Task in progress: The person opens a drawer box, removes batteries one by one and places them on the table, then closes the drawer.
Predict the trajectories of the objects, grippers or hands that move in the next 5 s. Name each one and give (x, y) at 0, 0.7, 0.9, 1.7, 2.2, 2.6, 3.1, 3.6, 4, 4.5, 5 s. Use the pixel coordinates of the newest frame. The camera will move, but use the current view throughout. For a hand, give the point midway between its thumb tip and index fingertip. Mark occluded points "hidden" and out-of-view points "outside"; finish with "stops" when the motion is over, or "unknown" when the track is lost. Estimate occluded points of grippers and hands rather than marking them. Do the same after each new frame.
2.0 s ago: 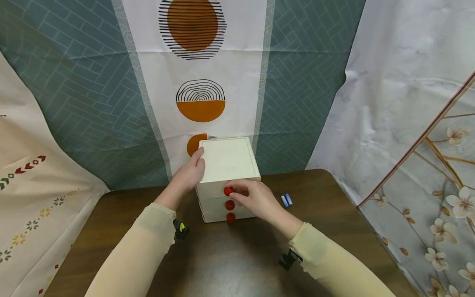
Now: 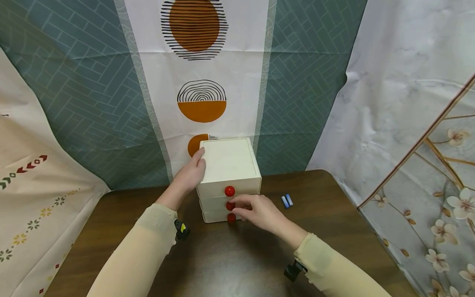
cream drawer with red knob: (229, 203) (229, 202) (229, 203) (229, 202) (228, 203) (228, 204) (229, 207) (229, 210) (230, 214) (230, 217) (230, 221)
right hand: (228, 208) (228, 208) (227, 207) (226, 207) (226, 208) (226, 208) (226, 213) (227, 217) (227, 221) (227, 227) (228, 231)

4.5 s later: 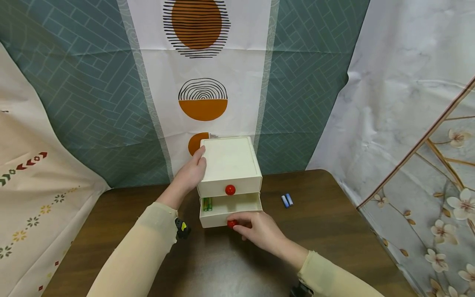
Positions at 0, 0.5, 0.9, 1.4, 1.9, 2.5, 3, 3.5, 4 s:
cream drawer with red knob: (230, 216) (231, 220) (232, 224) (232, 228) (233, 231) stops
right hand: (228, 226) (228, 230) (229, 235) (230, 239) (230, 244) (231, 247) (231, 248) (232, 249) (230, 242)

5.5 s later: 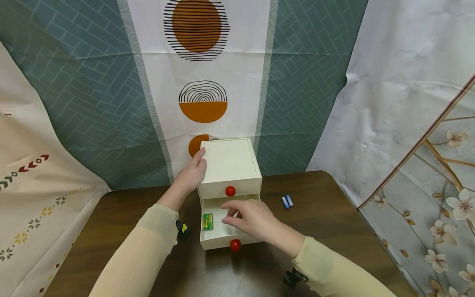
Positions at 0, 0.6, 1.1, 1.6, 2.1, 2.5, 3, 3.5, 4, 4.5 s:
right hand: (220, 215) (217, 215) (213, 217) (211, 219) (208, 222) (207, 223) stops

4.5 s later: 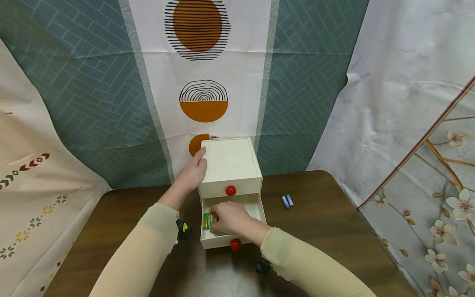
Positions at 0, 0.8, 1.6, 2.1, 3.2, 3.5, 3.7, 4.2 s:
green and yellow battery: (212, 220) (212, 219) (216, 218) (221, 217) (238, 210) (244, 207) (248, 205) (260, 203)
right hand: (210, 225) (212, 226) (213, 222) (218, 220) (236, 213) (242, 209) (247, 207) (257, 204)

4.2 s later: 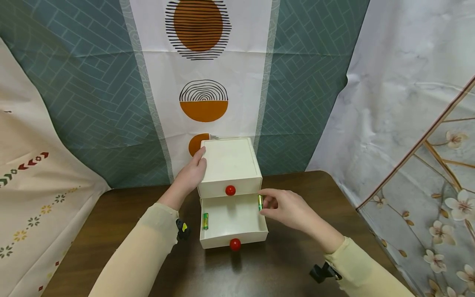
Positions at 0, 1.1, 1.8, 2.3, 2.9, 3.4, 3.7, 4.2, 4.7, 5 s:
green and yellow battery: (260, 203) (285, 201) (292, 211) (291, 217) stops
right hand: (257, 204) (282, 202) (290, 213) (289, 219) stops

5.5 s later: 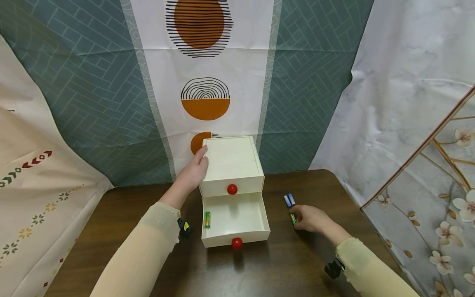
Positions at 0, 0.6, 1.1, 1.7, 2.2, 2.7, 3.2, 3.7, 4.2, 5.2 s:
right hand: (291, 220) (291, 219) (291, 219) (292, 219) (292, 214) (285, 209) (277, 205) (268, 207) (254, 211) (232, 215)

